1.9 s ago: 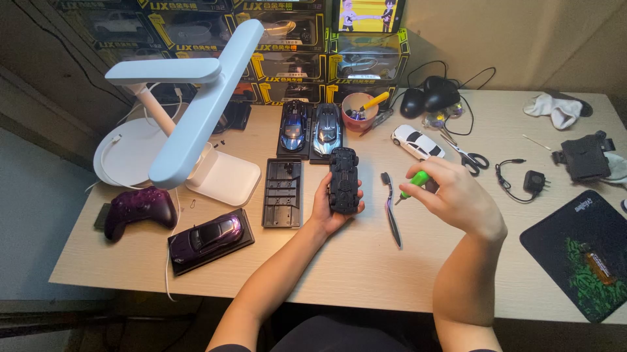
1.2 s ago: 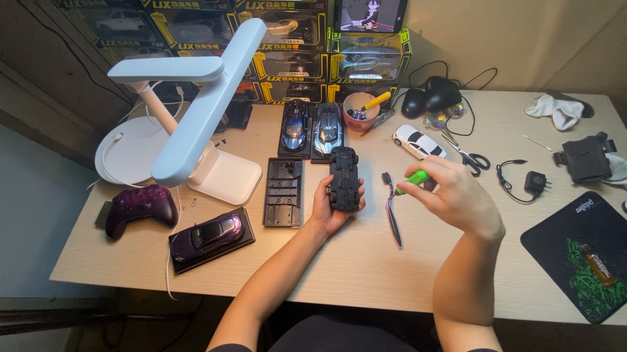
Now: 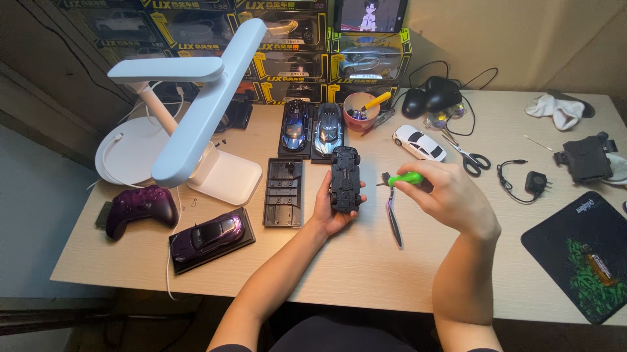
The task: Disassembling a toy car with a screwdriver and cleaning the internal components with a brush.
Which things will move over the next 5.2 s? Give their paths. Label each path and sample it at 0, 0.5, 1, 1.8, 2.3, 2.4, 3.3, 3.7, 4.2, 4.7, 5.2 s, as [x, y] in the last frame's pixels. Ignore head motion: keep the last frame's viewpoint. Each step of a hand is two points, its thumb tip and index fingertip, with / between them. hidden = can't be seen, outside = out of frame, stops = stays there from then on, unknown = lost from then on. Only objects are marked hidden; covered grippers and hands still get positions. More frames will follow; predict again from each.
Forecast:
green-handled screwdriver: [404, 179] [395, 176] [385, 184] [370, 192] [369, 192] [369, 192] [366, 193] [363, 201] [364, 196] stops
right hand: [398, 183]/[395, 173] [396, 178]/[395, 170] [385, 187]/[380, 179] [369, 194]/[366, 188] [364, 186]/[384, 197] [363, 182]/[388, 198] [358, 189]/[370, 185] [361, 203]/[361, 196] [363, 198]/[365, 192] [361, 199]/[366, 193] [356, 194]/[370, 192]

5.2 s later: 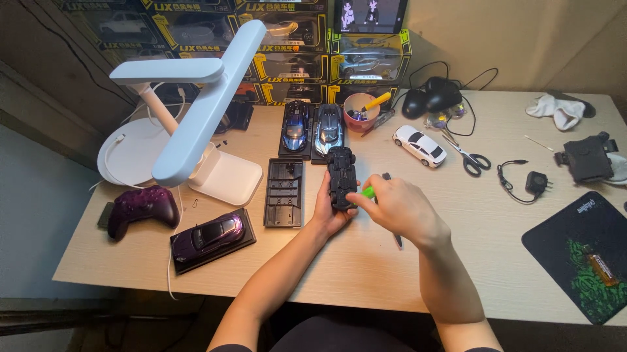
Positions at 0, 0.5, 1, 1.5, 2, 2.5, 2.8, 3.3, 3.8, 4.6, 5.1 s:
right hand: [355, 195]/[369, 192] [366, 185]/[363, 176] [359, 196]/[362, 186] [364, 187]/[374, 191] [363, 189]/[366, 185] [366, 197]/[365, 185] [367, 195]/[369, 189] [365, 194]/[367, 182] [358, 205]/[363, 189] [361, 192]/[365, 188] [370, 188]/[372, 189]

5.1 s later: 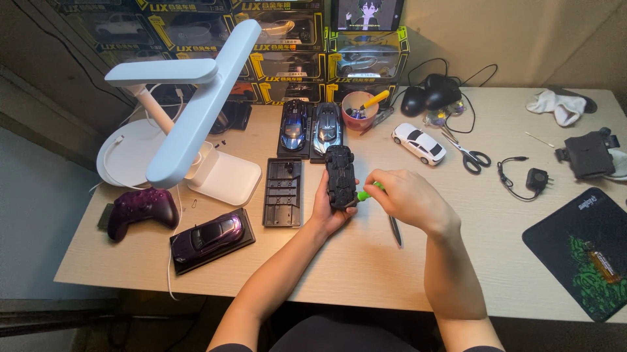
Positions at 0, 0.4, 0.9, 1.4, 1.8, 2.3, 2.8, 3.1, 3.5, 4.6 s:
black toy car: [341, 177] [341, 177] [340, 177] [337, 176] [337, 176] [337, 175] [339, 176] [340, 177] [340, 177] [313, 153]
green-handled screwdriver: [368, 192] [372, 186] [381, 174] [366, 182] [366, 181] [363, 186] [366, 185] [366, 188] [366, 191] [373, 213]
left hand: [324, 169]/[354, 178] [324, 169]/[354, 177] [321, 171]/[352, 177] [318, 171]/[347, 174] [317, 170]/[347, 173] [318, 171]/[348, 174] [320, 171]/[351, 175] [322, 171]/[352, 175] [323, 171]/[351, 176] [309, 157]/[303, 144]
right hand: [368, 186]/[370, 188] [372, 188]/[373, 179] [377, 176]/[379, 166] [365, 181]/[366, 174] [364, 180]/[366, 175] [360, 184]/[362, 182] [361, 183]/[359, 171] [362, 183]/[365, 177] [360, 196]/[359, 175] [363, 206]/[360, 181]

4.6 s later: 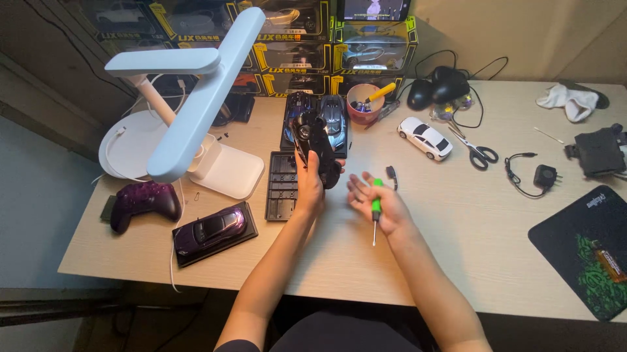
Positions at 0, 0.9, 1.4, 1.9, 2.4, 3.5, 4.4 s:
black toy car: [315, 147] [356, 167] [364, 173] [325, 151] [338, 152] [341, 155] [357, 167]
green-handled screwdriver: [376, 208] [359, 216] [361, 220] [359, 213] [360, 212] [363, 213] [357, 222]
left hand: [312, 151]/[306, 137] [360, 188]/[342, 149] [365, 192]/[357, 157] [320, 157]/[309, 136] [340, 160]/[325, 133] [349, 166]/[330, 137] [359, 188]/[349, 148]
right hand: [366, 201]/[363, 176] [345, 187]/[342, 178] [354, 187]/[345, 177] [345, 185]/[339, 179] [333, 196]/[334, 187] [335, 200]/[343, 199] [340, 202]/[335, 193]

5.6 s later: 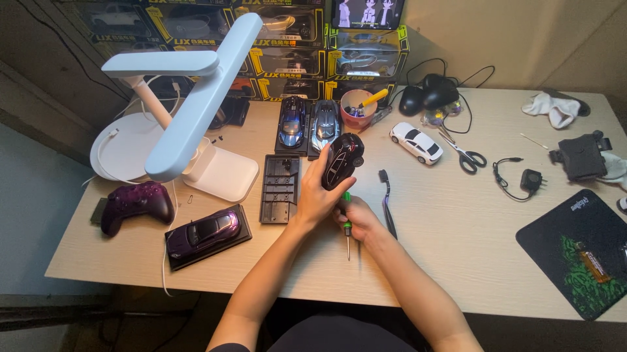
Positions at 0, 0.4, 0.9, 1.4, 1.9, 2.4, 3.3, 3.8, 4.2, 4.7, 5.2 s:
black toy car: [342, 161] [343, 161] [327, 154] [304, 155] [253, 150] [291, 157] [351, 190] stops
green-handled screwdriver: [347, 223] [346, 223] [348, 221] [370, 210] [292, 202] [365, 173] [387, 147] [390, 149] [394, 155] [392, 155] [389, 149]
left hand: [354, 180]/[327, 141] [355, 180]/[328, 142] [338, 168]/[312, 137] [282, 150]/[312, 147] [231, 144]/[261, 143] [272, 149]/[301, 149] [337, 180]/[364, 188] [344, 182]/[356, 181] [348, 184]/[355, 184] stops
right hand: [332, 202]/[334, 203] [331, 202]/[331, 202] [329, 197]/[329, 197] [344, 193]/[347, 189] [284, 212]/[282, 207] [347, 155]/[339, 161] [382, 139]/[390, 147] [384, 137]/[397, 154] [392, 158]/[397, 155] [391, 148]/[400, 153] [393, 152]/[401, 142]

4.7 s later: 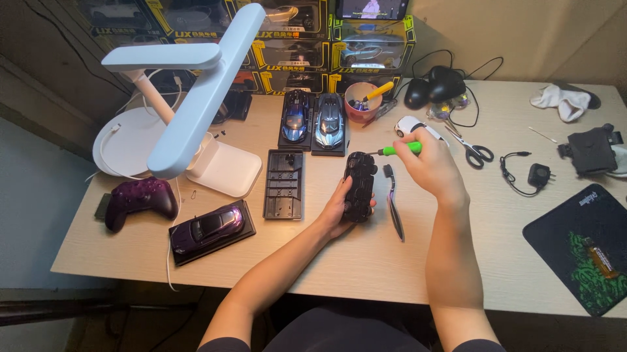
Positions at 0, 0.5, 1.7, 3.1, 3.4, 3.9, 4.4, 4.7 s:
right hand: [396, 142]/[405, 148] [398, 147]/[406, 136] [406, 144]/[411, 129] [409, 135]/[417, 135] [407, 132]/[414, 132] [392, 141]/[411, 130] [407, 142]/[418, 124] [403, 145]/[412, 131]

